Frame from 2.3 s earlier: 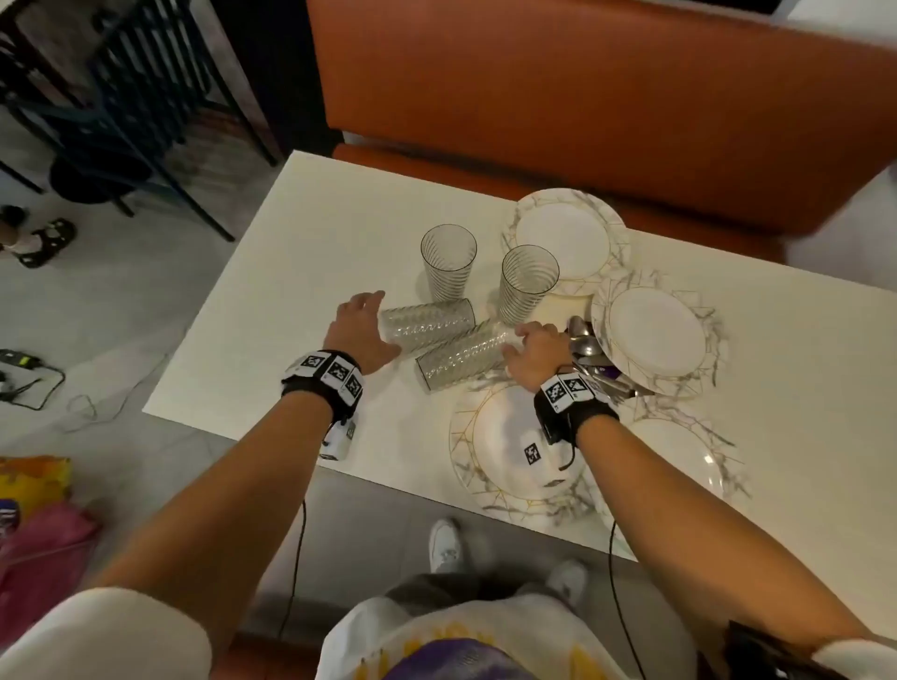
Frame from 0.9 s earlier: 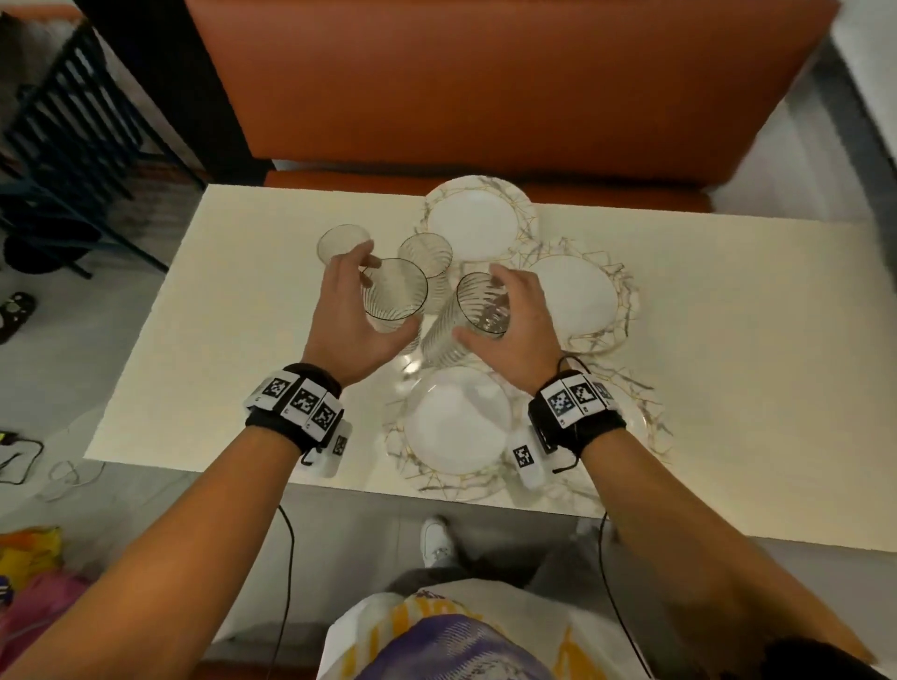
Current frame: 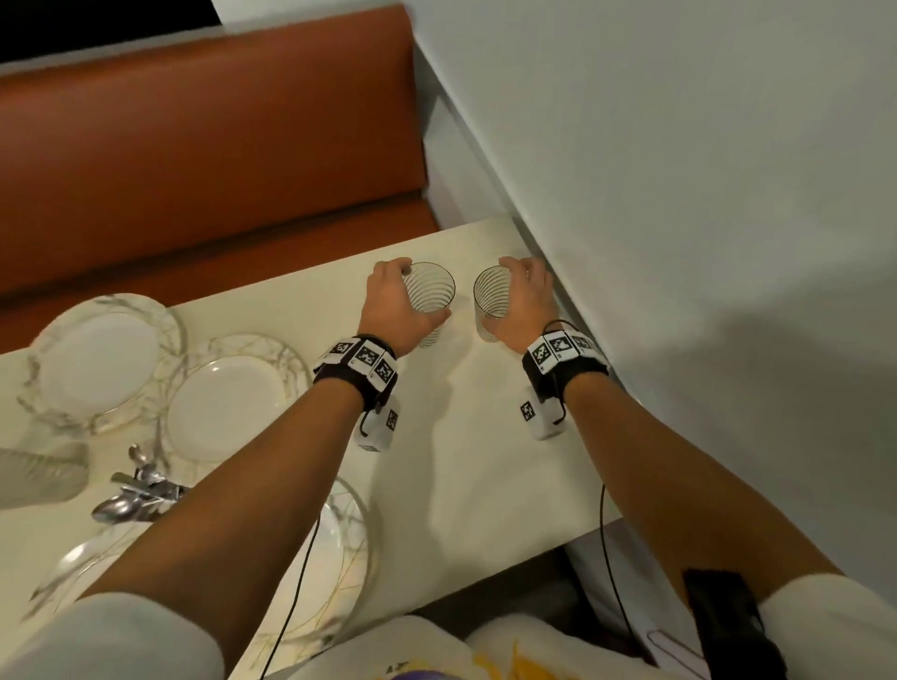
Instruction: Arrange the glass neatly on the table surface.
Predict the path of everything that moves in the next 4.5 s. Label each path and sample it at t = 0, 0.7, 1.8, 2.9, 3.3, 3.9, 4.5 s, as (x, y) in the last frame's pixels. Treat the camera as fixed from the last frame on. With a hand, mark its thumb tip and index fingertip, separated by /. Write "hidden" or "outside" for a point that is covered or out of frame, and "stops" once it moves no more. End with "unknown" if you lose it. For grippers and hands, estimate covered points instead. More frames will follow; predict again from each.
ribbed clear glass: (428, 294) (460, 255) (461, 267) stops
ribbed clear glass: (493, 299) (499, 240) stops
ribbed clear glass: outside outside outside outside (73, 389) (431, 319) (472, 298)
ribbed clear glass: (42, 474) (42, 474) (42, 474) (11, 461) (172, 382) (503, 313) (520, 289)
left hand: (448, 311)/(408, 266) (482, 267)/(441, 225) outside/(12, 466) outside (72, 409)/(17, 358) (454, 336)/(401, 284) (497, 318)/(446, 281)
right hand: (481, 319)/(504, 265) (488, 250)/(517, 205) (82, 456)/(60, 444) outside (130, 411)/(138, 346) (486, 334)/(517, 280) (504, 303)/(538, 256)

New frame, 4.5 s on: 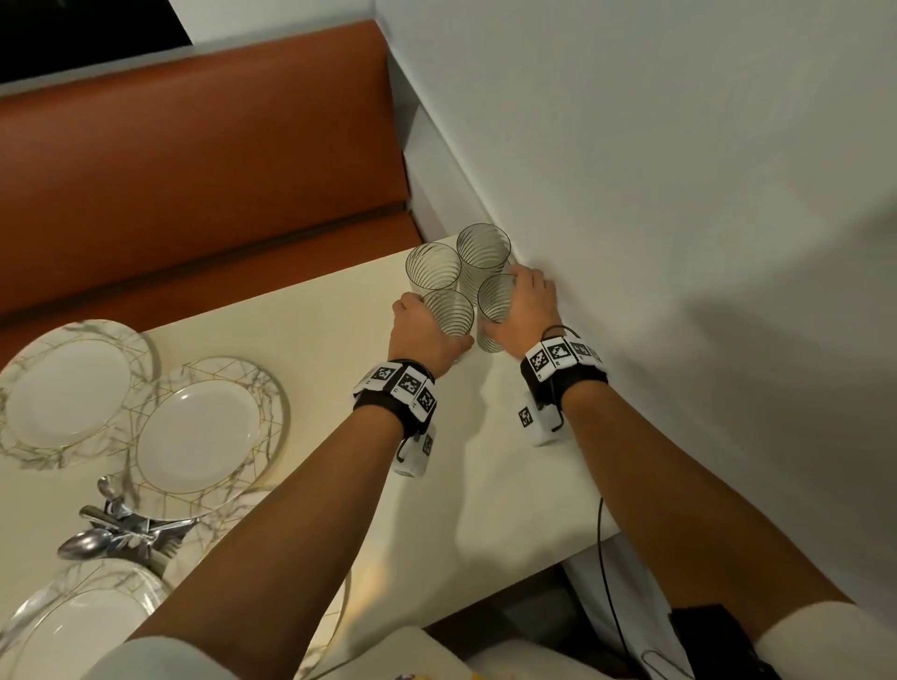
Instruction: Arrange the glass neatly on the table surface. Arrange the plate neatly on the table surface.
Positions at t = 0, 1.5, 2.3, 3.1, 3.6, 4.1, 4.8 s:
ribbed clear glass: (448, 317) (445, 336) stops
white marbled plate: (200, 436) (194, 441) (182, 433) (24, 480) outside outside outside
white marbled plate: (70, 393) (70, 393) (70, 393) (70, 393) (65, 394) (91, 368) (29, 446)
left hand: (471, 338)/(419, 302) (67, 512)/(85, 499) (40, 495)/(60, 484) outside outside outside outside
right hand: (479, 323)/(513, 273) (257, 446)/(299, 413) (264, 414)/(274, 398) (132, 437)/(126, 430) (111, 402)/(157, 385) (152, 358)/(168, 349) (102, 409)/(108, 401)

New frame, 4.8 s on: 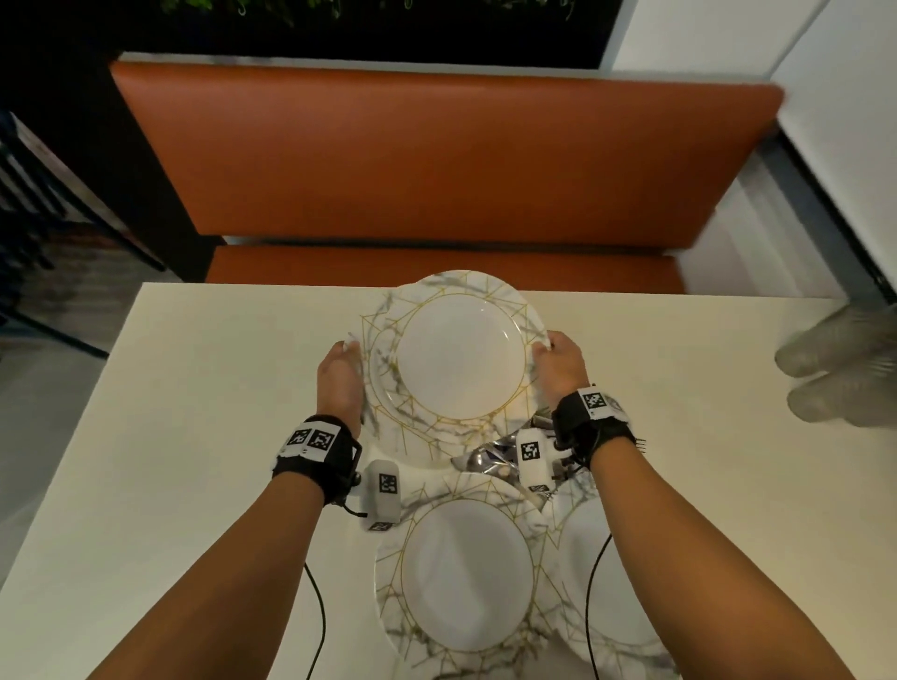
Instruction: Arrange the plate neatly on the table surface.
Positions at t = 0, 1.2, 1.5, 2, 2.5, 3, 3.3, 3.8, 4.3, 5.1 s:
white marbled plate: (399, 393) (388, 501) (360, 495) (285, 435) (341, 466) hidden hidden hidden hidden hidden
white marbled plate: (460, 353) (385, 490) (360, 485) (290, 423) (343, 459) hidden hidden hidden hidden hidden
white marbled plate: (467, 573) (467, 573) (465, 566) (491, 515) (463, 463) (462, 471) (499, 477) (522, 464) (537, 438) (559, 441)
white marbled plate: (610, 575) (610, 575) (610, 575) (610, 575) (610, 575) (610, 575) (610, 575) (610, 575) (649, 557) (688, 476)
left hand: (350, 345)/(356, 345) (319, 511)/(292, 483) (292, 498)/(269, 467) (214, 433)/(189, 399) (298, 447)/(300, 409) (393, 451)/(381, 431) (436, 454)/(406, 416) (470, 447)/(439, 416) (498, 436)/(460, 408) (532, 436)/(512, 400)
right hand: (539, 345)/(531, 339) (510, 516)/(521, 495) (512, 515)/(515, 491) (546, 455)/(539, 454) (550, 440)/(540, 434) (559, 458)/(564, 440) (600, 462)/(585, 457) (685, 563)/(719, 546) (726, 541)/(717, 530) (790, 454)/(765, 441)

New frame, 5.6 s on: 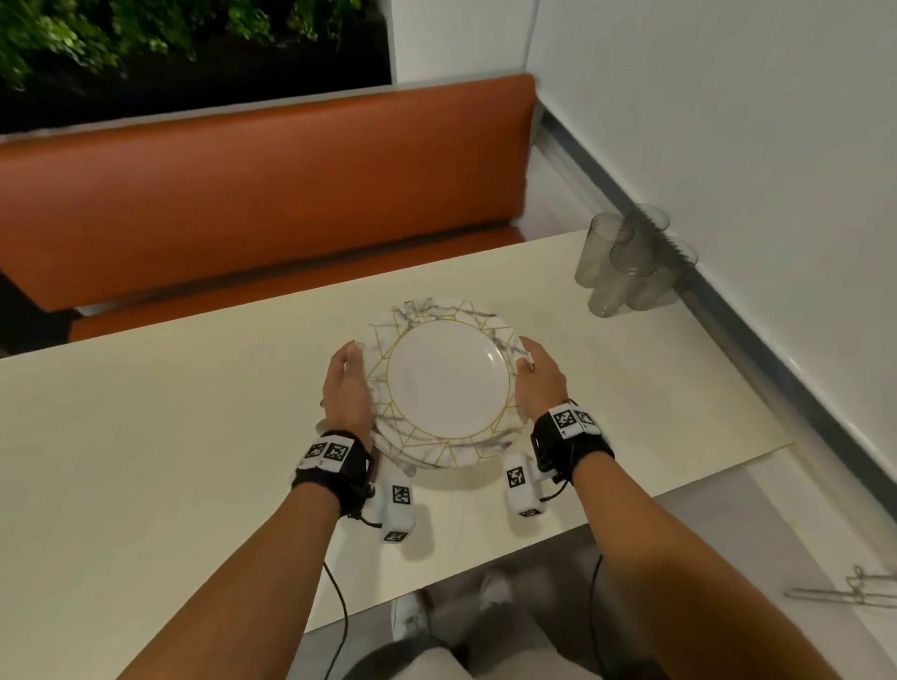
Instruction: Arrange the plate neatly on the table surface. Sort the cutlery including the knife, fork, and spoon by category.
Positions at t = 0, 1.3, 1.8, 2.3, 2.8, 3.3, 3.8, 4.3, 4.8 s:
white marbled plate: (447, 380) (621, 386) (643, 372) stops
silver table knife: hidden (428, 378) (428, 378) (428, 378) (428, 378) (405, 383) (340, 375) (318, 374) (323, 396)
silver fork: (458, 373) (458, 373) (458, 373) (458, 373) (458, 373) (458, 373) (420, 361) (385, 362) (385, 362)
left hand: (361, 343)/(366, 335) (586, 362)/(554, 361) (585, 343)/(566, 343) (426, 384)/(429, 383) (366, 406)/(357, 409) (355, 405)/(351, 407) (303, 369)/(303, 367) (277, 361)/(279, 356) (299, 379)/(310, 375)
right hand: (527, 361)/(522, 339) (667, 387)/(691, 375) (682, 362)/(691, 341) (488, 376)/(475, 374) (407, 394)/(395, 397) (415, 405)/(416, 394) (403, 383)/(402, 362) (351, 392)/(347, 392) (350, 408)/(342, 403)

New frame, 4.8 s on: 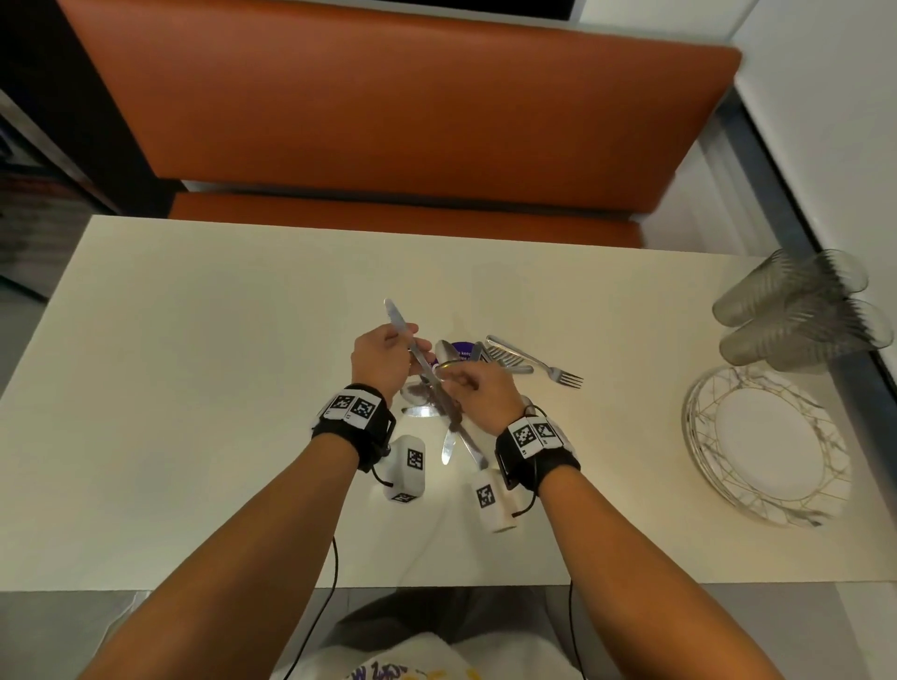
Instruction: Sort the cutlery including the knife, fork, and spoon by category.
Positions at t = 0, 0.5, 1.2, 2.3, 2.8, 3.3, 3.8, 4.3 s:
silver table knife: (421, 359) (402, 381) (387, 383) (399, 370) (424, 375) (432, 375) (420, 383) (372, 391)
silver table knife: (450, 442) (450, 442) (446, 446) (440, 359) (437, 370) (436, 371) (422, 381) hidden
left hand: (405, 336)/(416, 334) (394, 346)/(405, 348) (381, 349)/(393, 352) (396, 344)/(410, 338) (429, 342)/(448, 339) (436, 350)/(461, 328) (419, 361)/(441, 373) (372, 387)/(386, 391)
right hand: (448, 382)/(439, 374) (475, 436)/(453, 411) (463, 431)/(452, 419) (431, 348)/(445, 342) (437, 348)/(442, 352) (449, 333)/(457, 327) (450, 308)/(447, 309) (458, 412)/(449, 406)

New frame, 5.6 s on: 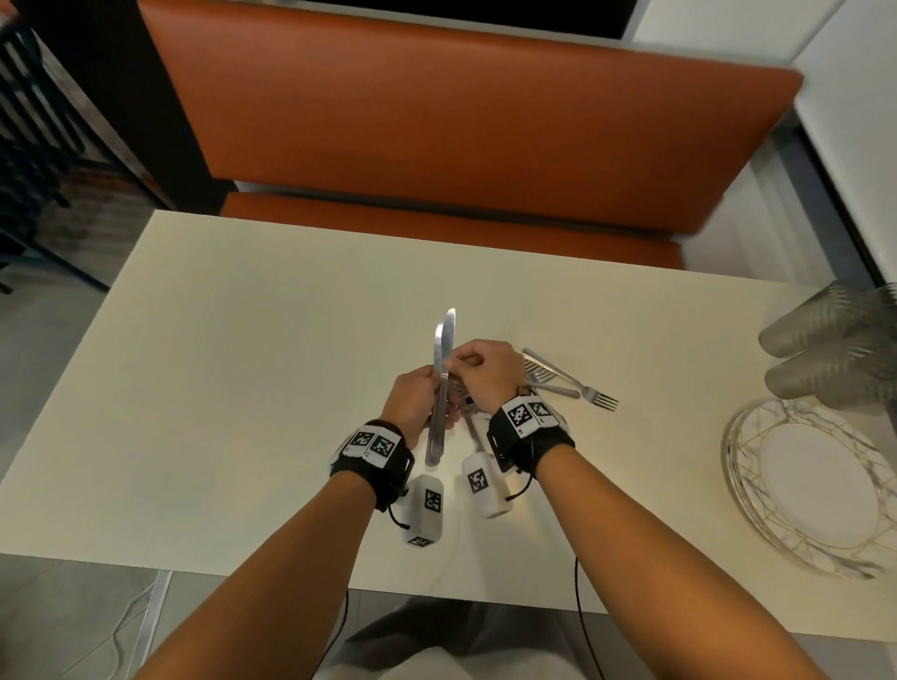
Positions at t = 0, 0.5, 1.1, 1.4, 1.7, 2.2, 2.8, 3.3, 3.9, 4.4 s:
silver table knife: (436, 393) (437, 388) (419, 378) (408, 390) (406, 394) (399, 394) (392, 405) (381, 403) (427, 386) (458, 386)
silver table knife: (474, 432) (474, 432) (474, 432) (474, 432) (474, 432) (474, 432) (447, 401) (435, 403) (513, 387) (490, 391)
silver spoon: (449, 402) (449, 402) (449, 402) (450, 402) (455, 391) (457, 373) (430, 395) stops
left hand: (441, 383)/(460, 386) (439, 379)/(461, 380) (416, 373)/(432, 375) (406, 384)/(422, 386) (404, 389)/(420, 390) (397, 390)/(416, 391) (391, 402)/(410, 401) (377, 402)/(398, 400) (429, 389)/(446, 387) (465, 374)/(484, 380)
right hand: (449, 359)/(450, 359) (451, 336)/(453, 327) (460, 365)/(458, 351) (477, 404)/(471, 393) (482, 395)/(479, 378) (471, 400)/(480, 401) (469, 427)/(468, 420) (460, 436)/(463, 430) (507, 396)/(502, 386) (470, 396)/(471, 392)

